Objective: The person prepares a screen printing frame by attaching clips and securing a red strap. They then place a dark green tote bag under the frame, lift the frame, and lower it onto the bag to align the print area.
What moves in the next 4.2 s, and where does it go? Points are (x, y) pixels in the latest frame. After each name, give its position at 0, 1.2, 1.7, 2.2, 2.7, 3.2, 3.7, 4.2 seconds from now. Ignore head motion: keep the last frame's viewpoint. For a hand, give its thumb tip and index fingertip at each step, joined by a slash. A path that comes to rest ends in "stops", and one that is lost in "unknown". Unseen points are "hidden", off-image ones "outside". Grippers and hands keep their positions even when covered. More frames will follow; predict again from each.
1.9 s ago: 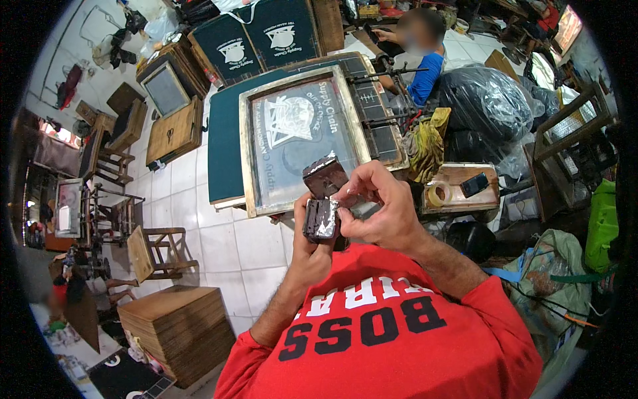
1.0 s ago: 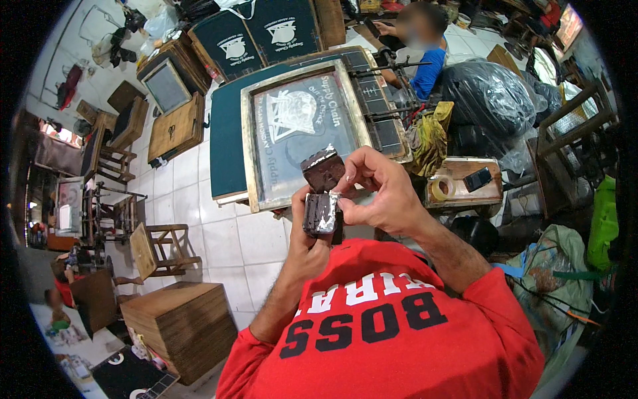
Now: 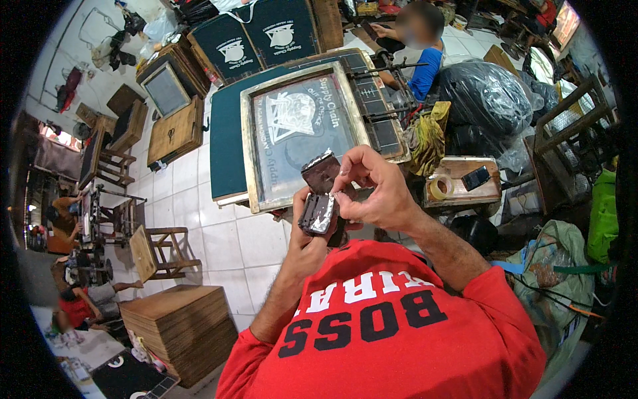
metal screw clamp: (321, 173) (311, 167) (305, 171) (316, 178) (307, 178) (275, 177) (282, 194) (311, 188)
metal screw clamp: (318, 213) (310, 212) (307, 214) (313, 220) (302, 220) (280, 211) (272, 232) (313, 220)
left hand: (334, 214)/(320, 182) (308, 220)/(299, 182) (310, 220)/(298, 182) (308, 224)/(306, 193) (301, 223)/(297, 192) (281, 221)/(272, 192) (282, 221)/(272, 199) (292, 216)/(319, 183)
right hand: (337, 198)/(342, 169) (328, 198)/(327, 187) (317, 201)/(321, 195) (319, 209)/(326, 202) (313, 208)/(318, 201) (294, 238)/(294, 230) (350, 217)/(337, 209) (350, 188)/(351, 180)

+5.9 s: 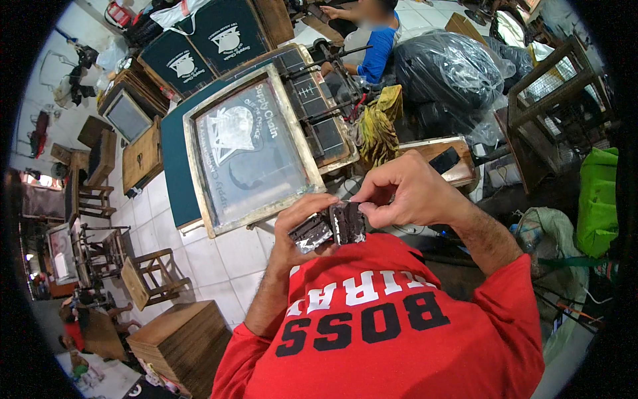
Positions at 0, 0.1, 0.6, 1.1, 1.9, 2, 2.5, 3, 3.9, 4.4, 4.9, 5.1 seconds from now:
metal screw clamp: (347, 222) (349, 224) (351, 227) (352, 231) (341, 234) (340, 233) (326, 228) (306, 218) (320, 226) (320, 225) (312, 218) (316, 218)
metal screw clamp: (311, 232) (312, 234) (313, 236) (313, 240) (303, 246) (302, 242) (290, 246) (276, 233) (284, 241) (283, 240) (280, 234) (282, 235)
left hand: (341, 244)/(332, 201) (344, 246)/(332, 202) (339, 248)/(338, 203) (338, 252)/(339, 207) (332, 256)/(324, 212) (333, 251)/(321, 209) (324, 248)/(304, 207) (306, 246)/(306, 198) (319, 257)/(302, 210) (319, 254)/(301, 209) (316, 246)/(297, 202) (319, 245)/(300, 202)
right hand: (365, 215)/(363, 205) (366, 216)/(366, 205) (375, 216)/(369, 206) (372, 220)/(367, 212) (360, 222)/(355, 214) (361, 224)/(356, 215) (370, 213)/(372, 210) (345, 226)/(328, 191) (345, 239)/(337, 212) (342, 237)/(334, 210) (340, 223)/(325, 196) (341, 222)/(326, 195)

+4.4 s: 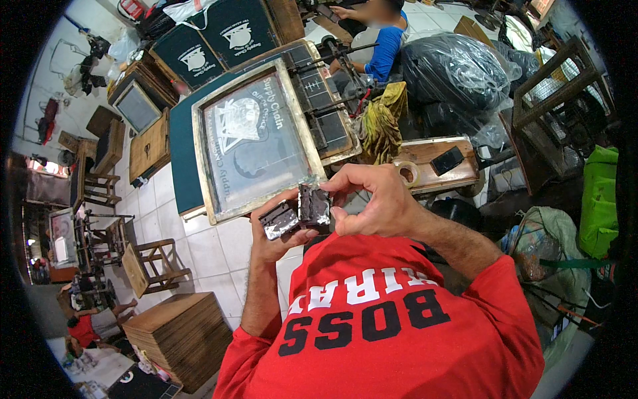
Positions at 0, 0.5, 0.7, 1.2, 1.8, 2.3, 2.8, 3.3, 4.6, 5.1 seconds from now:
metal screw clamp: (315, 205) (307, 198) (312, 198) (322, 202) (317, 200) (317, 203) (315, 208) (321, 211) (301, 224) (264, 228)
metal screw clamp: (279, 220) (277, 214) (279, 215) (286, 217) (285, 214) (284, 215) (281, 220) (285, 220) (274, 235) (250, 238)
left hand: (314, 235)/(299, 191) (311, 228)/(295, 185) (314, 227)/(298, 185) (319, 232)/(305, 189) (313, 228)/(309, 186) (312, 231)/(308, 188) (311, 238)/(306, 194) (314, 237)/(313, 195) (295, 251)/(300, 202) (258, 251)/(280, 214)
right hand: (336, 216)/(329, 189) (334, 201)/(320, 174) (335, 200)/(323, 175) (342, 199)/(330, 184) (338, 190)/(330, 179) (339, 199)/(329, 182) (338, 199)/(330, 185) (345, 203)/(333, 191) (322, 210)/(317, 206) (281, 228)/(280, 224)

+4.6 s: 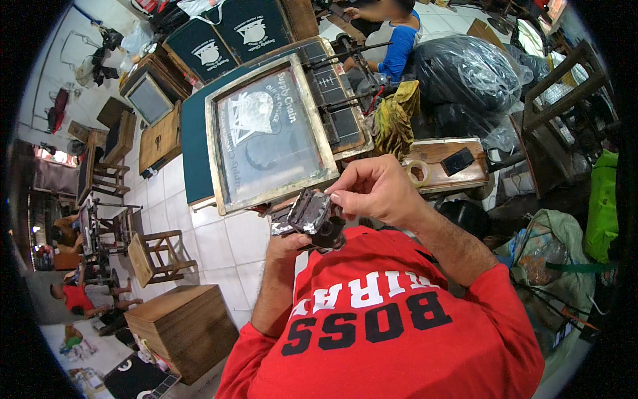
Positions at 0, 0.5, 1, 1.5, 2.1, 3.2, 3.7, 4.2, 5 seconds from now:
metal screw clamp: (312, 212) (275, 216) (229, 233) (232, 246) (222, 253) (209, 225) (210, 218) (231, 182) (261, 130)
metal screw clamp: (284, 224) (260, 227) (224, 247) (222, 259) (217, 274) (204, 246) (219, 245) (239, 204) (270, 150)
left hand: (305, 240)/(312, 193) (267, 239)/(291, 204) (234, 254)/(249, 228) (248, 264)/(232, 228) (242, 265)/(208, 241) (208, 238)/(213, 222) (195, 227)/(217, 206) (218, 186)/(234, 174) (254, 130)/(264, 129)
right hand: (334, 198)/(329, 194) (293, 216)/(292, 212) (239, 259)/(237, 236) (235, 270)/(241, 260) (232, 272)/(235, 259) (298, 254)/(295, 242) (328, 202)/(305, 200) (390, 138)/(414, 130) (404, 143)/(410, 143)

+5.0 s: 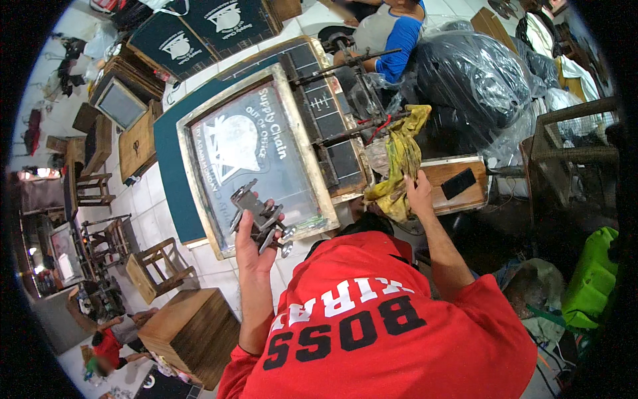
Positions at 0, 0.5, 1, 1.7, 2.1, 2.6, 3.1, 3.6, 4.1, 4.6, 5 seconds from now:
metal screw clamp: (251, 202) (284, 204) (313, 125) (301, 109) (302, 113) (301, 110) stops
metal screw clamp: (266, 227) (272, 218) (284, 176) (276, 129) (275, 127) (274, 124) (277, 121) (278, 120) (278, 117) stops
left hand: (244, 210)/(254, 195) (285, 205)/(287, 206) (290, 163)/(294, 164) (287, 121)/(279, 128) (287, 120)/(281, 127) (287, 118)/(280, 125) (290, 114)/(274, 124) (291, 115)/(276, 123) stops
right hand: (408, 177)/(413, 175) (351, 200)/(341, 183) (309, 143)/(313, 119) (315, 110)/(311, 93) (316, 106)/(321, 105) (315, 99)/(322, 98) (314, 99)/(325, 100) (312, 91)/(330, 110) (313, 94)/(327, 112) (312, 98)/(330, 106) (315, 96)/(331, 104)

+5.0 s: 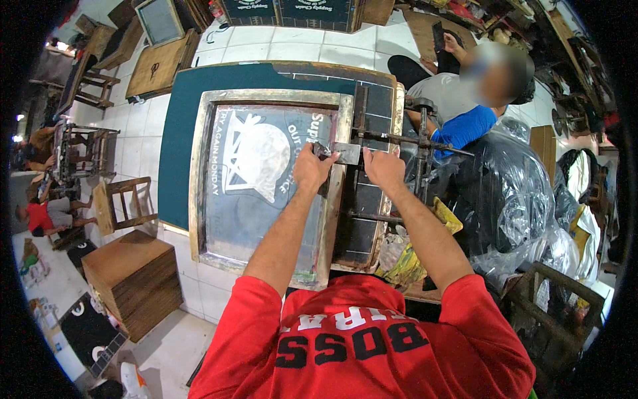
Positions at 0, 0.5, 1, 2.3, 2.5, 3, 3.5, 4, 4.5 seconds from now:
metal screw clamp: (321, 150) (328, 149) (333, 150) (324, 150) (314, 199) (371, 228) (337, 235) (336, 242) (335, 240)
left hand: (337, 155)/(316, 151) (343, 155)/(322, 148) (345, 155)/(325, 150) (341, 155)/(318, 150) (325, 197)/(317, 194) (330, 252)/(320, 242) (333, 248)/(320, 234) (320, 243)/(315, 239) (321, 241)/(316, 237)
right hand: (368, 151)/(377, 165) (372, 152)/(382, 161) (375, 153)/(383, 159) (374, 156)/(384, 163) (327, 234)/(335, 210) (366, 244)/(380, 220) (343, 248)/(347, 220) (352, 254)/(355, 232) (359, 233)/(360, 239)

